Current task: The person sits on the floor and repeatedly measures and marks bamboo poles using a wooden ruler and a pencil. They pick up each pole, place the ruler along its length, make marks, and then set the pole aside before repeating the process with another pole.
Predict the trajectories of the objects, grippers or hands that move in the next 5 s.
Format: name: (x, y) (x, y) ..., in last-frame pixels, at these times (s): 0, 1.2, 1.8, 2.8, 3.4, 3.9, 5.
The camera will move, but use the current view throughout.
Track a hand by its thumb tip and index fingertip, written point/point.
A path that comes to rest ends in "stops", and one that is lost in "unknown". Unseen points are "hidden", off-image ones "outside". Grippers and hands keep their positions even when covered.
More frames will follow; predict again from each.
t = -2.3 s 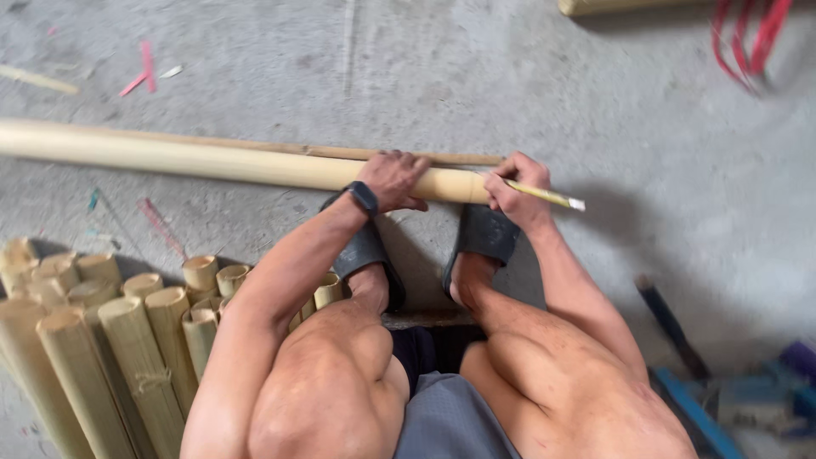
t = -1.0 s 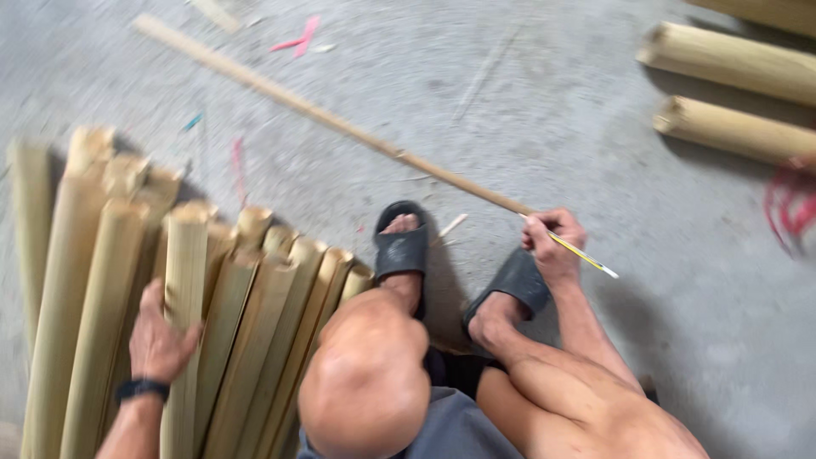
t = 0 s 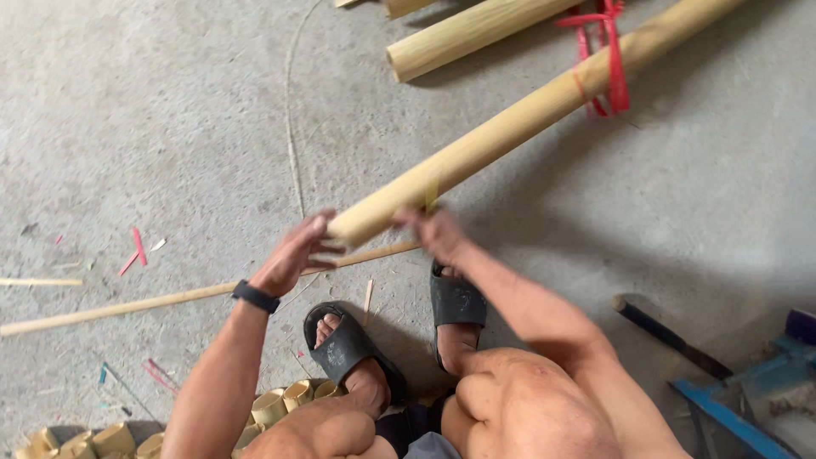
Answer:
yellow pencil: (431, 198) (391, 254) (387, 245) (471, 150) (482, 231) (485, 240) (465, 264)
long wooden ruler strip: (210, 291) (218, 268) (241, 280) (249, 166) (299, 244) (297, 240) (274, 258)
bamboo pole: (529, 117) (396, 214) (326, 165) (215, 318) (297, 268) (236, 310) (217, 308)
left hand: (331, 237)/(331, 222) (326, 286)/(309, 252) (224, 269)/(191, 252) (262, 244)/(276, 241) (240, 251)/(204, 275) (138, 240)/(94, 255) (132, 258)/(101, 254)
right hand: (403, 208)/(401, 214) (402, 260)/(411, 253) (413, 244)/(403, 233) (472, 177)/(474, 164) (464, 241)/(453, 222) (467, 246)/(458, 223) (470, 269)/(460, 229)

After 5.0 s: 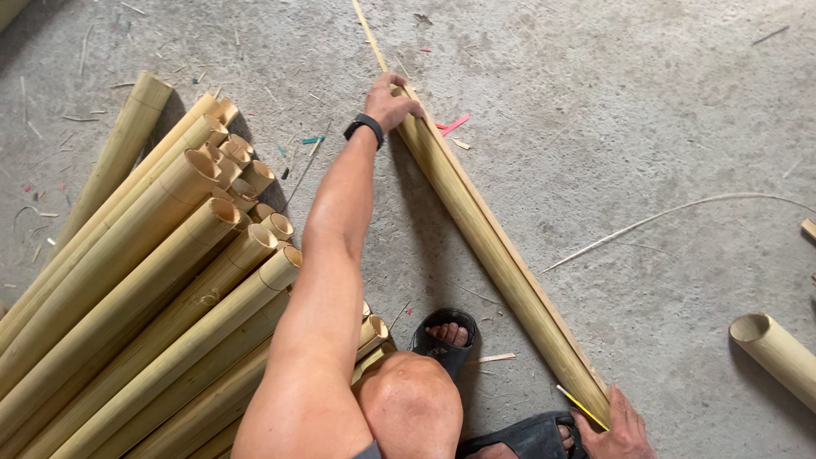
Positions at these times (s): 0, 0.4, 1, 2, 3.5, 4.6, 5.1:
yellow pencil: (583, 408) (587, 413) (595, 411) (620, 391) (609, 416) (515, 325) (558, 381)
long wooden ruler strip: (504, 242) (527, 249) (524, 236) (444, 198) (503, 185) stops
bamboo pole: (495, 255) (517, 259) (513, 247) (448, 209) (455, 222) (457, 260) (457, 260)
left hand: (419, 113)/(405, 84) (520, 250)/(551, 207) (552, 335)/(576, 332) (442, 229)/(471, 219) (491, 299)/(518, 271) (481, 311)/(509, 298) (482, 313)/(509, 295)
right hand: (579, 415)/(616, 387) (574, 414)/(604, 379) (574, 395)/(615, 393) (581, 364)/(582, 365) (574, 373)/(579, 381) (534, 303)/(547, 299) (577, 356)/(583, 353)

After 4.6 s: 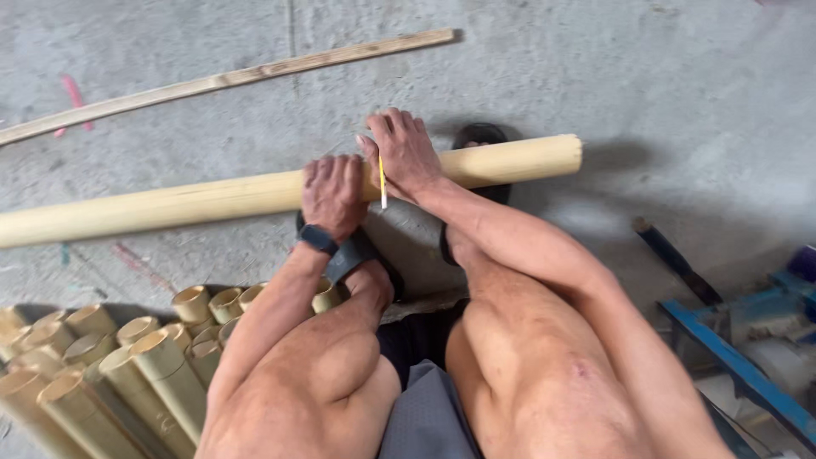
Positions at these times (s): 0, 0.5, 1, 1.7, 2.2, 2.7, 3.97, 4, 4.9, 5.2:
yellow pencil: (383, 176) (472, 166) (619, 145) (507, 164) (510, 159) (507, 152) (504, 137) stops
bamboo pole: (274, 193) (277, 191) (267, 195) (237, 198) (236, 196) (235, 194) (235, 186) (235, 186) stops
left hand: (358, 192)/(356, 160) (360, 192)/(352, 158) (332, 202)/(330, 163) (390, 199)/(390, 157) (384, 197)/(384, 156) (386, 195)/(385, 154) (383, 184)/(378, 144) stops
right hand: (373, 140)/(379, 123) (463, 129)/(466, 119) (587, 101)/(569, 95) (458, 170)/(466, 168) (460, 163)/(470, 165) (459, 163)/(468, 164) (456, 150)/(467, 152) stops

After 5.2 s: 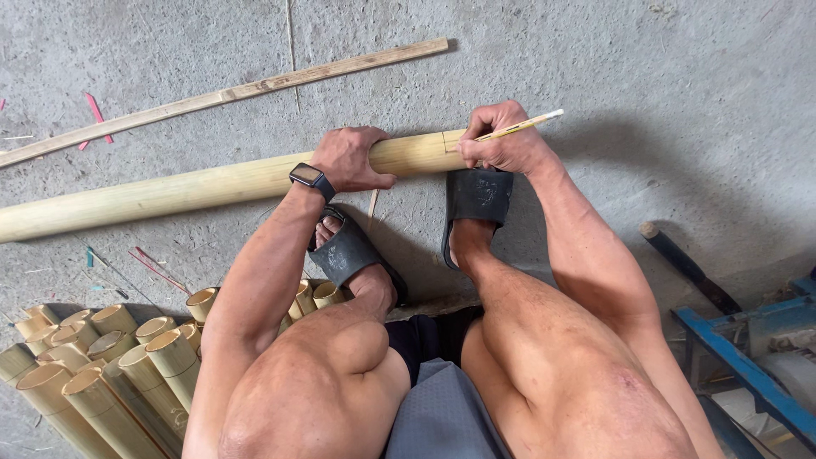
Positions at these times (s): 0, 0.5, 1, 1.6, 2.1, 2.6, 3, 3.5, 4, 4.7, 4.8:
yellow pencil: (509, 130) (509, 130) (513, 128) (514, 126) (488, 128) (462, 162) (454, 169) (469, 158) (521, 176) (607, 84) (617, 49)
bamboo pole: (242, 182) (242, 184) (243, 184) (224, 180) (56, 273) outside outside outside (72, 389) stops
bamboo pole: hidden hidden hidden hidden outside outside outside outside outside outside (549, 35)
left hand: (391, 180)/(384, 138) (392, 179)/(385, 138) (393, 180)/(388, 138) (387, 184)/(379, 133) (238, 178)/(223, 140) (123, 402)/(39, 412) (165, 400)/(89, 436) (117, 392)/(41, 421) (388, 40)/outside (366, 167)/(379, 153) (326, 234)/(338, 201)
right hand: (463, 143)/(471, 146) (463, 143)/(473, 145) (464, 142)/(473, 145) (462, 126)/(468, 130) (447, 101)/(439, 106) (415, 153)/(416, 158) (407, 162)/(410, 165) (423, 147)/(422, 153) (498, 141)/(469, 144) (581, 80)/(561, 71) (575, 44)/(550, 46)

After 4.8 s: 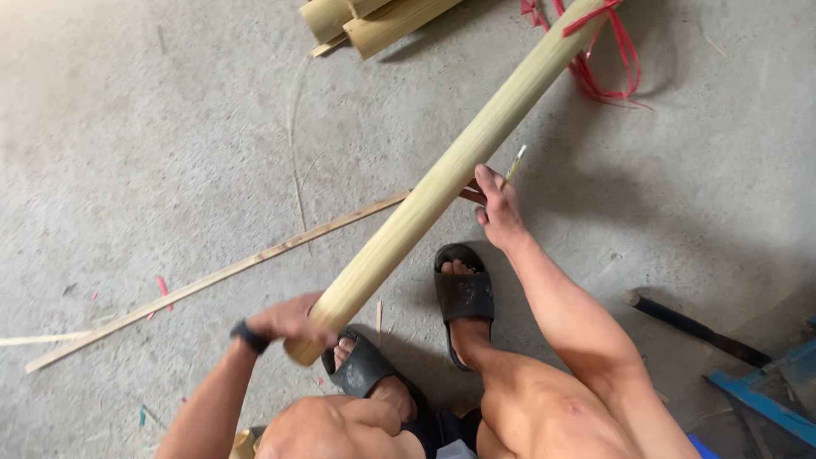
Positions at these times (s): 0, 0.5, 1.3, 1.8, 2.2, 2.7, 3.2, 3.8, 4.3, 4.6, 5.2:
yellow pencil: (513, 170) (374, 265) (401, 222) (410, 221) (498, 223) (554, 218) (486, 243) (464, 267) (390, 296) (488, 214) (458, 244)
long wooden ruler strip: (219, 274) (219, 274) (209, 261) (250, 254) (355, 256) (399, 260) (423, 254) (404, 255) (305, 285) (242, 310) (235, 313)
bamboo pole: (453, 172) (356, 262) (402, 270) (437, 253) (439, 256) (418, 270) (421, 271) (406, 271) (307, 301) (244, 322) (230, 326)
left hand: (330, 339)/(341, 313) (263, 342)/(245, 314) (217, 313)/(191, 318) (205, 299)/(183, 302) (195, 309)/(176, 309) (201, 307)/(164, 315) (201, 302)/(186, 303) (250, 283)/(208, 266) (334, 298)/(338, 267) (276, 324)/(275, 292) (265, 331)/(263, 294)
right hand: (481, 173)/(471, 177) (353, 279)/(353, 297) (420, 213)/(409, 203) (427, 236)/(418, 215) (496, 235)/(491, 218) (548, 242)/(555, 223) (486, 260)/(482, 236) (471, 260)/(463, 230) (395, 282)/(393, 254) (458, 206)/(442, 230) (423, 258)/(433, 257)

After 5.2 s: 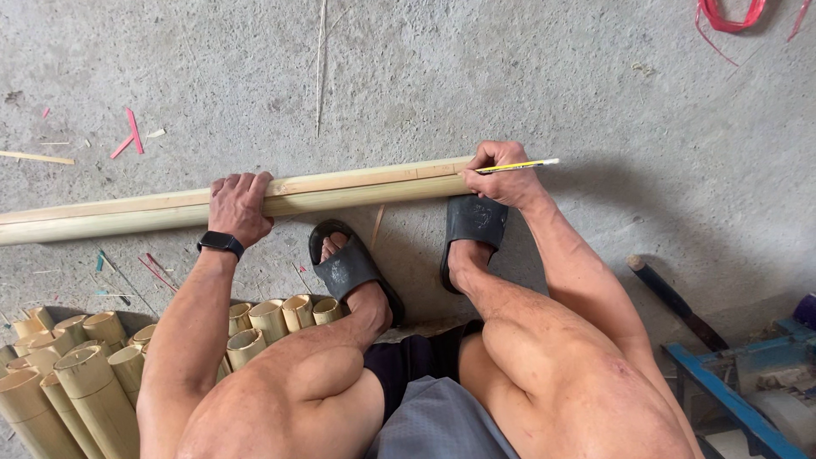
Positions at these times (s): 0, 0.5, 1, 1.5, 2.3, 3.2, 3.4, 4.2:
long wooden ruler strip: (236, 193) (240, 191) (253, 175) stops
bamboo pole: (236, 208) (240, 206) (258, 198) (252, 197) (259, 198) (246, 198) (248, 197) (252, 214)
left hand: (266, 219)/(268, 178) (271, 216)/(269, 173) (403, 204)/(404, 167) (401, 204)/(402, 166) (406, 201)/(402, 162) (403, 203)/(398, 165) (402, 204)/(397, 166) (404, 213)/(398, 170)
right hand: (465, 174)/(477, 176) (466, 172)/(476, 173) (467, 173)/(474, 172) (464, 171)/(474, 170) (468, 153)/(476, 157) (464, 172)/(469, 173) stops

